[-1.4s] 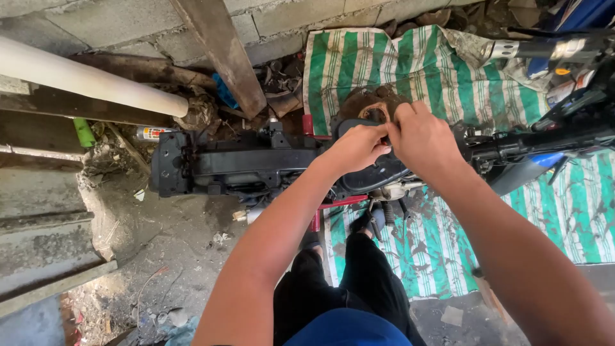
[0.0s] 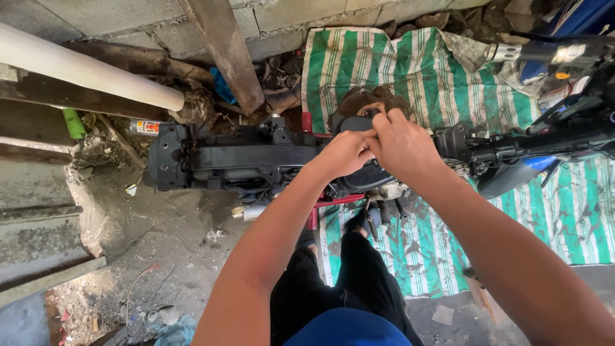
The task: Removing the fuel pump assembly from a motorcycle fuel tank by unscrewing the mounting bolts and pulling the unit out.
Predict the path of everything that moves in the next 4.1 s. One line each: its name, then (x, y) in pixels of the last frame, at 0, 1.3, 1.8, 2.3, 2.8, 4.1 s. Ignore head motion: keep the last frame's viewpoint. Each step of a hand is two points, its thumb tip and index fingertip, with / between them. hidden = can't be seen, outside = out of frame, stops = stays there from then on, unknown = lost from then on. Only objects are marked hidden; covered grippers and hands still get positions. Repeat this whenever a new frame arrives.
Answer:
orange and black screwdriver: hidden (373, 144) (381, 130) (387, 138) (382, 132) hidden
left hand: (375, 145)/(375, 153) (375, 156)/(370, 146) (382, 153)/(377, 137) (390, 151)/(381, 134) (387, 145)/(377, 136) (377, 134)/(366, 136)
right hand: (372, 131)/(385, 136) (375, 156)/(371, 140) (380, 149)/(389, 125) (373, 145)/(392, 127) (370, 137)/(382, 119) (369, 130)/(381, 117)

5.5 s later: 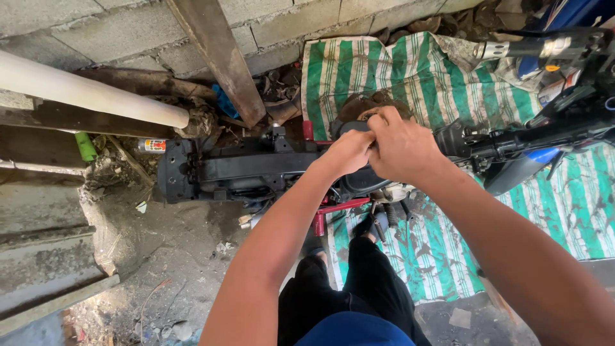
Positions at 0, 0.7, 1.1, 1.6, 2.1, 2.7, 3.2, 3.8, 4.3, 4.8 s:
orange and black screwdriver: hidden hidden hidden hidden (391, 125) (391, 129) (401, 130) (473, 174) (460, 205) (465, 202)
left hand: (370, 146)/(372, 151) (390, 134)/(392, 135) (388, 133)/(393, 129) (386, 134)/(390, 133) (383, 137)/(389, 134) (395, 136)/(391, 124) (366, 157)/(371, 146) (362, 150)/(360, 152) (370, 139)/(373, 136) (360, 168)/(363, 159)
right hand: (375, 144)/(378, 131) (397, 117)/(405, 121) (394, 115)/(403, 120) (393, 117)/(402, 120) (387, 124)/(397, 115) (393, 133)/(398, 110) (404, 122)/(411, 115) (522, 179)/(517, 175) (500, 225)/(495, 221) (498, 225)/(495, 222)

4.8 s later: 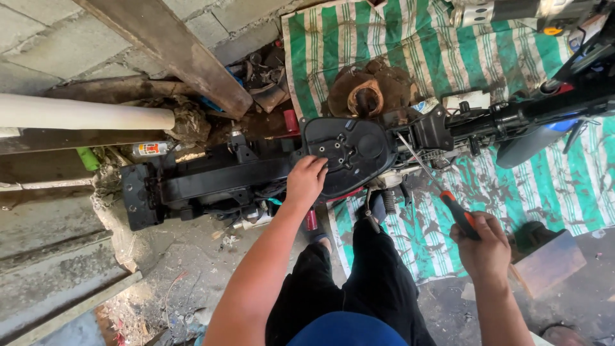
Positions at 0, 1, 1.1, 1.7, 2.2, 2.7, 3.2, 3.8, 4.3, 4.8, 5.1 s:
orange and black screwdriver: (444, 194) (436, 198) (436, 197) (445, 196) (427, 190) (394, 146) (390, 140) (442, 163) (398, 132) (397, 128) (401, 124)
left hand: (324, 169)/(326, 159) (322, 162)/(319, 159) (321, 161)/(319, 157) (330, 135)/(338, 125) (341, 169)/(330, 136) (339, 166)/(328, 136) stops
right hand: (480, 220)/(477, 216) (473, 222)/(467, 219) (473, 221)/(467, 218) (482, 219)/(476, 218) (426, 228)/(423, 207) (396, 173)/(408, 164) (389, 160)/(411, 154) (460, 177)/(465, 164) (403, 142)/(402, 122) (408, 141)/(411, 110) (421, 189)/(428, 175)

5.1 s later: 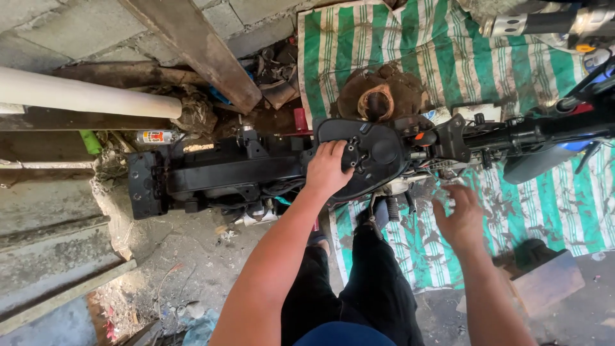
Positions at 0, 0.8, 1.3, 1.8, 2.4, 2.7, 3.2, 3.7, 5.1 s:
round black fuel pump unit: (348, 155) (347, 154) (349, 153) (349, 153) (345, 149) (339, 148) (338, 145) (331, 148) (352, 157)
left hand: (352, 170)/(344, 142) (346, 165)/(340, 138) (354, 173)/(347, 138) (353, 168)/(351, 137) (348, 165)/(344, 130) (342, 161)/(336, 129) (341, 159)/(334, 127) (338, 160)/(327, 128) (356, 175)/(348, 142)
right hand: (437, 201)/(445, 187) (431, 237)/(434, 229) (429, 237)/(433, 229) (429, 240)/(434, 232) (427, 243)/(430, 236) (426, 243)/(429, 237) (423, 241)/(425, 234) (401, 177)/(396, 168) (369, 160)/(364, 142)

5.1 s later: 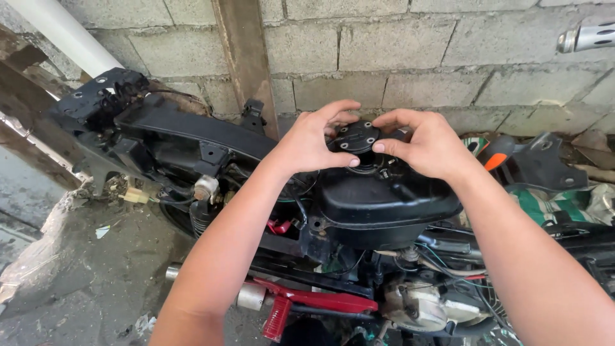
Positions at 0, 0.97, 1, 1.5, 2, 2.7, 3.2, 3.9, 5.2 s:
round black fuel pump unit: (357, 137) (354, 134) (354, 134) (349, 129) (345, 124) (341, 122) (336, 119) (328, 118) (325, 120)
left hand: (355, 163)/(357, 106) (354, 162)/(357, 101) (354, 162)/(357, 101) (350, 161)/(351, 97) (348, 157)/(347, 92) (347, 153)/(347, 92) (343, 152)/(339, 92) (339, 147)/(332, 92) (340, 147)/(331, 92)
right hand: (377, 151)/(376, 127) (378, 146)/(378, 123) (378, 145)/(378, 123) (385, 137)/(383, 126) (390, 138)/(387, 127) (393, 138)/(387, 130) (396, 142)/(389, 131) (395, 146)/(389, 135) (401, 155)/(387, 141)

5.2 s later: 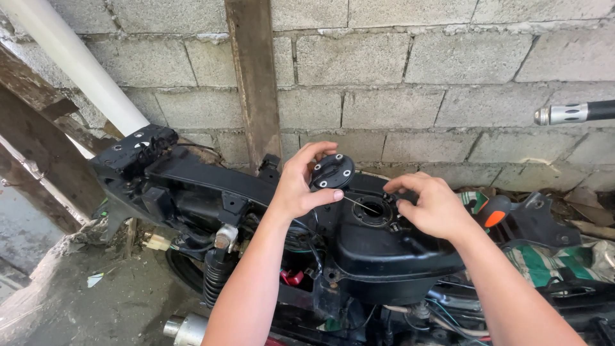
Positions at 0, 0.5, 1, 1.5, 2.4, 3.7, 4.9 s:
left hand: (347, 197)/(337, 148) (347, 198)/(336, 149) (346, 199)/(335, 149) (347, 198)/(335, 149) (348, 206)/(339, 156) (350, 207)/(341, 156) (351, 209)/(343, 159)
right hand: (403, 205)/(389, 192) (374, 225)/(373, 196) (374, 225)/(376, 200) (372, 219)/(378, 201) (377, 232)/(378, 204) (379, 226)/(376, 192) (382, 219)/(377, 199)

